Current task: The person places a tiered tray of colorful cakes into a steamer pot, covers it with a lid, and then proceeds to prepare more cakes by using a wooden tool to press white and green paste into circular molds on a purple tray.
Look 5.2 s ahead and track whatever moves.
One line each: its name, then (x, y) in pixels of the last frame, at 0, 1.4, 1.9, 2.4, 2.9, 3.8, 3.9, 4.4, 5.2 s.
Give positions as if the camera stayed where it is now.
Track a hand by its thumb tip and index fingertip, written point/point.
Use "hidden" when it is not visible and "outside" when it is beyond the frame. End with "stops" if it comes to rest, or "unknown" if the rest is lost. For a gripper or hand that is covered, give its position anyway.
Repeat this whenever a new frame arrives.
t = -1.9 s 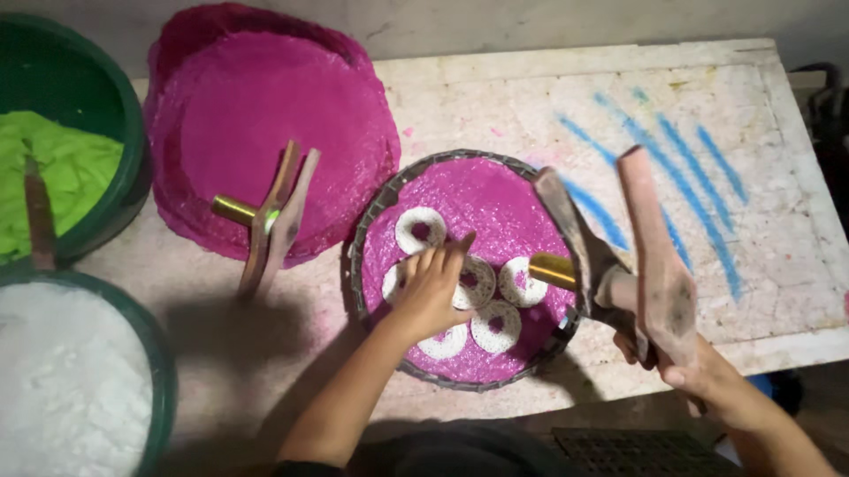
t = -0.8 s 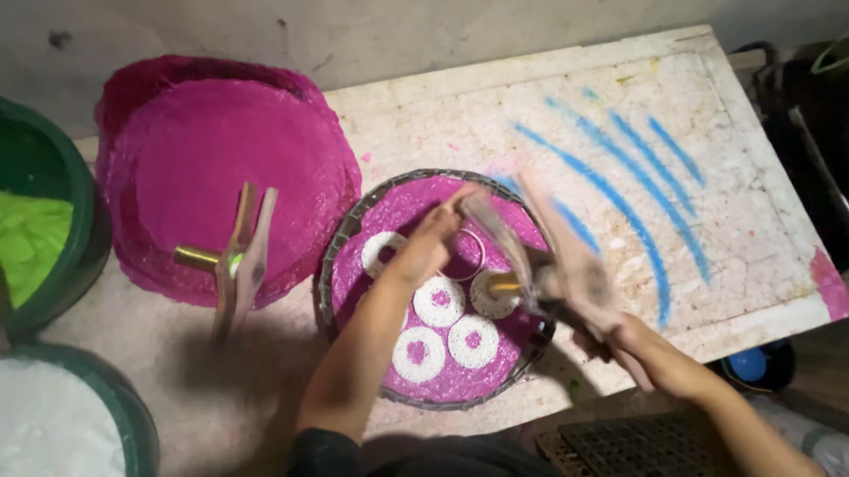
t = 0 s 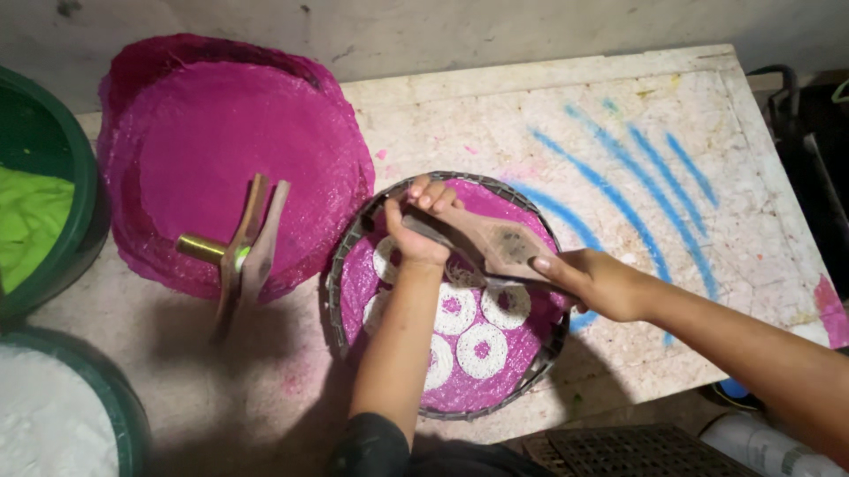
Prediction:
wooden press with brass nozzle (white paste): (497, 248) (675, 268) (681, 292) (551, 222) (554, 218) (678, 235) (698, 248) (731, 330) outside
thin plastic ring mold: (464, 269) (485, 245) (527, 237) (528, 248) (528, 248) (522, 241) (522, 245) (447, 199) (412, 180)
left hand: (393, 193)/(413, 198) (491, 276)/(472, 200) (530, 266)/(533, 194) (443, 151)/(479, 170) (458, 160)/(480, 177) (535, 253)/(500, 202) (537, 273)/(512, 200) (475, 230)/(439, 168) outside
right hand: (536, 259)/(552, 296) (726, 319)/(646, 305) (717, 334)/(664, 345) (594, 230)/(600, 269) (591, 228)/(601, 251) (724, 267)/(689, 303) (741, 293)/(687, 319) (764, 379)/(693, 366) outside

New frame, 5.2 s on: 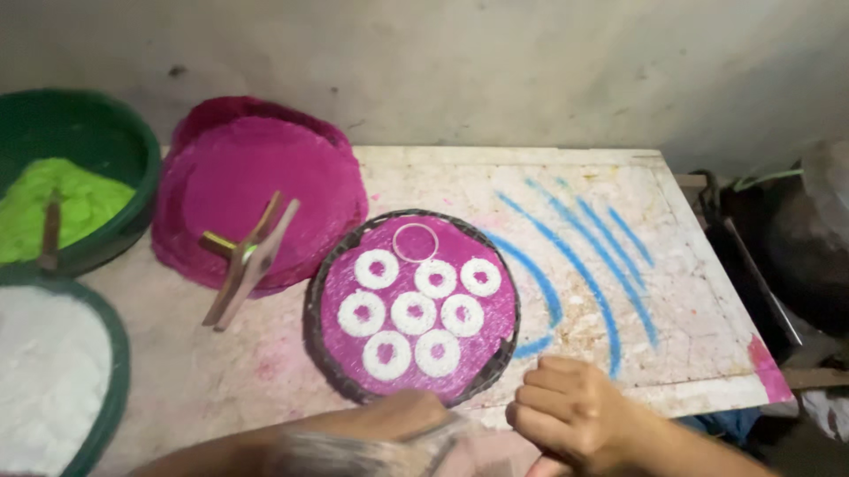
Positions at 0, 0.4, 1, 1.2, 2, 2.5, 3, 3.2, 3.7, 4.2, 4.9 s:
wooden press with brass nozzle (white paste): (424, 453) outside outside outside outside outside outside outside outside outside outside
left hand: (471, 470)/(489, 430) outside outside outside outside outside outside outside outside outside outside/(216, 469)
right hand: outside/(519, 418) outside outside outside outside outside outside outside outside outside outside

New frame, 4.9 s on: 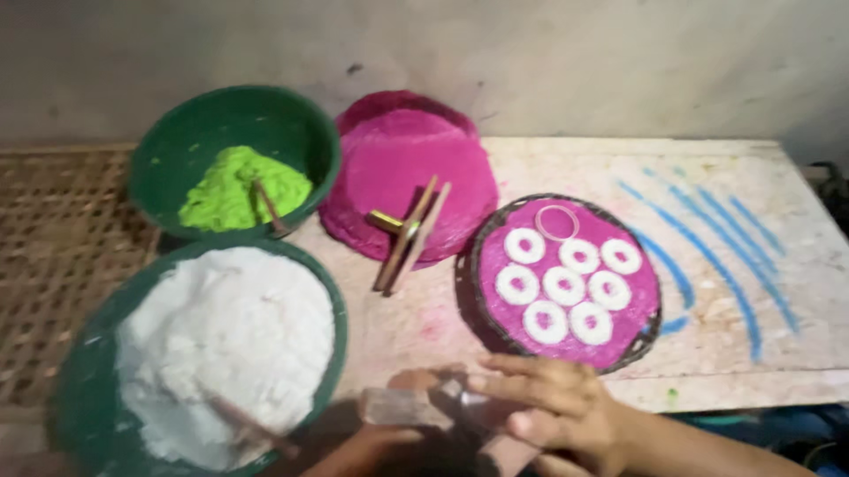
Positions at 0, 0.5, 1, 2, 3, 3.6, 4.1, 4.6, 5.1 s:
wooden press with brass nozzle (white paste): (458, 413) (593, 337) (720, 341) (567, 275) (534, 252) (540, 258) (650, 249) (466, 154) (438, 165)
thin plastic ring mold: (557, 221) (557, 221) (557, 221) (557, 221) (557, 221) (557, 221) (509, 284) (418, 322) (419, 321)
round woven tray with purple liner: (565, 282) (565, 282) (559, 299) (562, 276) (552, 280) stops
left hand: (449, 397)/(473, 389) (552, 305)/(560, 316) (482, 262)/(481, 252) (508, 246)/(507, 224) (449, 212)/(469, 219) (460, 217)/(481, 222) (523, 301)/(506, 236) (434, 341)/(414, 284) (411, 311)/(407, 303)
right hand: (528, 444)/(520, 397) (677, 385)/(614, 364) (735, 392)/(694, 365) (614, 294)/(584, 332) (562, 253)/(569, 271) (570, 257)/(579, 284) (692, 264)/(651, 298) (477, 196)/(492, 186) (416, 206)/(397, 193)

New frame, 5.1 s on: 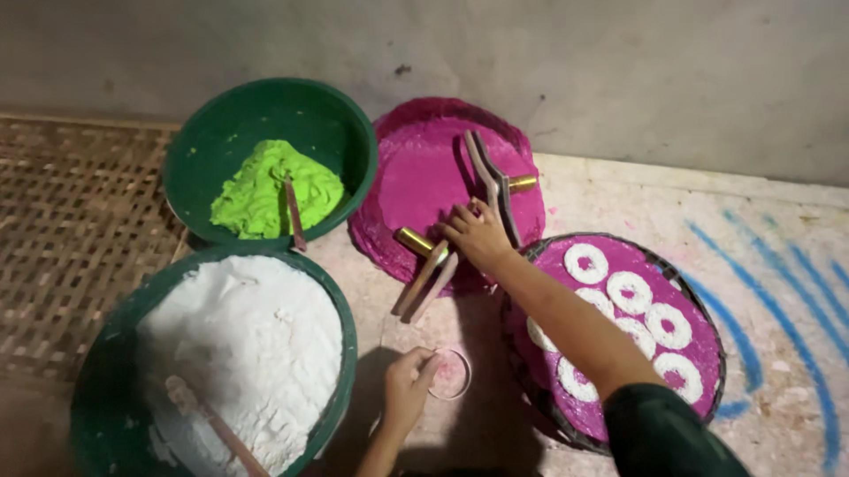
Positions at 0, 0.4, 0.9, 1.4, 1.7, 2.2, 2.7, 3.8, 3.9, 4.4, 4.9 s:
wooden press with brass nozzle (green paste): (436, 260) (510, 271) (598, 315) (597, 309) (644, 299) (647, 303) (677, 358) outside (177, 394) (47, 439) (64, 415)
wooden spatula (green paste): (293, 213) (293, 213) (293, 213) (293, 213) (293, 213) (293, 213) (293, 213) (293, 213) (293, 213) (289, 189) (227, 118)
left hand: (438, 365)/(435, 353) (426, 293)/(438, 275) (499, 243)/(529, 262) (503, 231)/(535, 254) (543, 214)/(571, 239) (557, 230)/(577, 252) (721, 393)/(722, 362) outside/(247, 470) (169, 457)/(211, 437) (94, 425)/(91, 415) (111, 393)/(93, 383)
right hand: (460, 241)/(441, 224) (542, 312)/(536, 292) (627, 336)/(637, 372) (621, 334)/(617, 345) (670, 327)/(667, 364) (669, 327)/(672, 340) (747, 426)/(754, 379) (345, 338)/(318, 336) (218, 300)/(144, 296) (283, 202)/(295, 187) (232, 121)/(230, 120)

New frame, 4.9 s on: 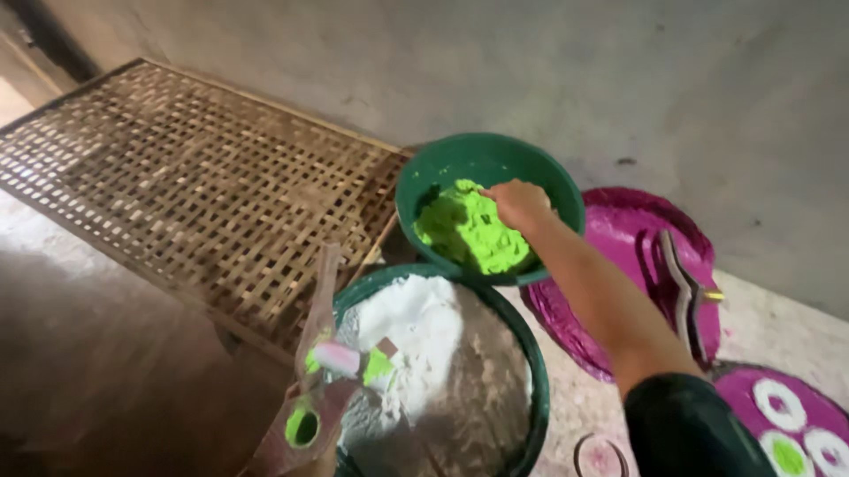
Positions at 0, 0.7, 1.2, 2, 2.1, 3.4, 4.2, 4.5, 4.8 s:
wooden press with brass nozzle (green paste): (310, 404) (296, 357) (463, 268) (453, 220) (456, 221) (453, 273) (469, 285) (471, 286) (453, 236)
wooden spatula (green paste): (488, 195) (466, 242) (532, 260) (533, 273) (544, 259) (554, 285) (566, 282) (565, 298) (516, 253)
left hand: (342, 399)/(330, 383) (343, 332)/(330, 329) (477, 280)/(455, 253) (477, 230)/(459, 212) (481, 231)/(463, 210) (469, 298)/(461, 274) (487, 300)/(476, 278) (482, 297)/(483, 282) (475, 247)/(461, 228)
right hand: (497, 200)/(490, 198) (486, 247)/(465, 237) (578, 266)/(536, 258) (555, 300)/(541, 265) (562, 291)/(548, 257) (586, 302)/(566, 289) (580, 304)/(558, 290) (529, 311)/(519, 299) (545, 281)/(528, 251)

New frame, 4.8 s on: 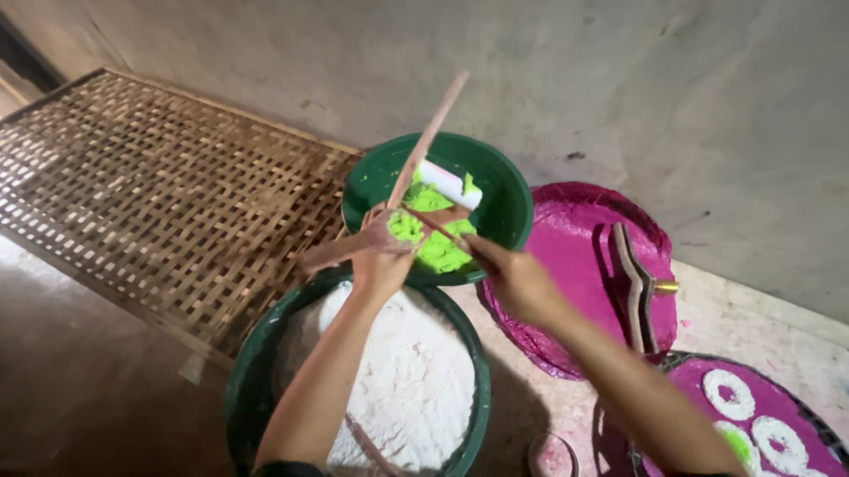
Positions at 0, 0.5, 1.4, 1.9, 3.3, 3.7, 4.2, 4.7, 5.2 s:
wooden press with brass nozzle (green paste): (398, 225) (344, 191) (520, 373) outside outside outside outside (519, 463) (446, 318)
wooden spatula (green paste): (458, 240) (488, 257) (457, 253) stops
left hand: (420, 236)/(406, 217) (372, 215)/(364, 204) (535, 404)/(530, 363) outside outside outside/(655, 405) outside/(514, 455) outside/(485, 367) (411, 311)/(425, 240)
right hand: (485, 267)/(470, 238) (481, 252)/(462, 242) (568, 468)/(533, 403) outside outside outside outside outside/(548, 437) (446, 420)/(492, 323)

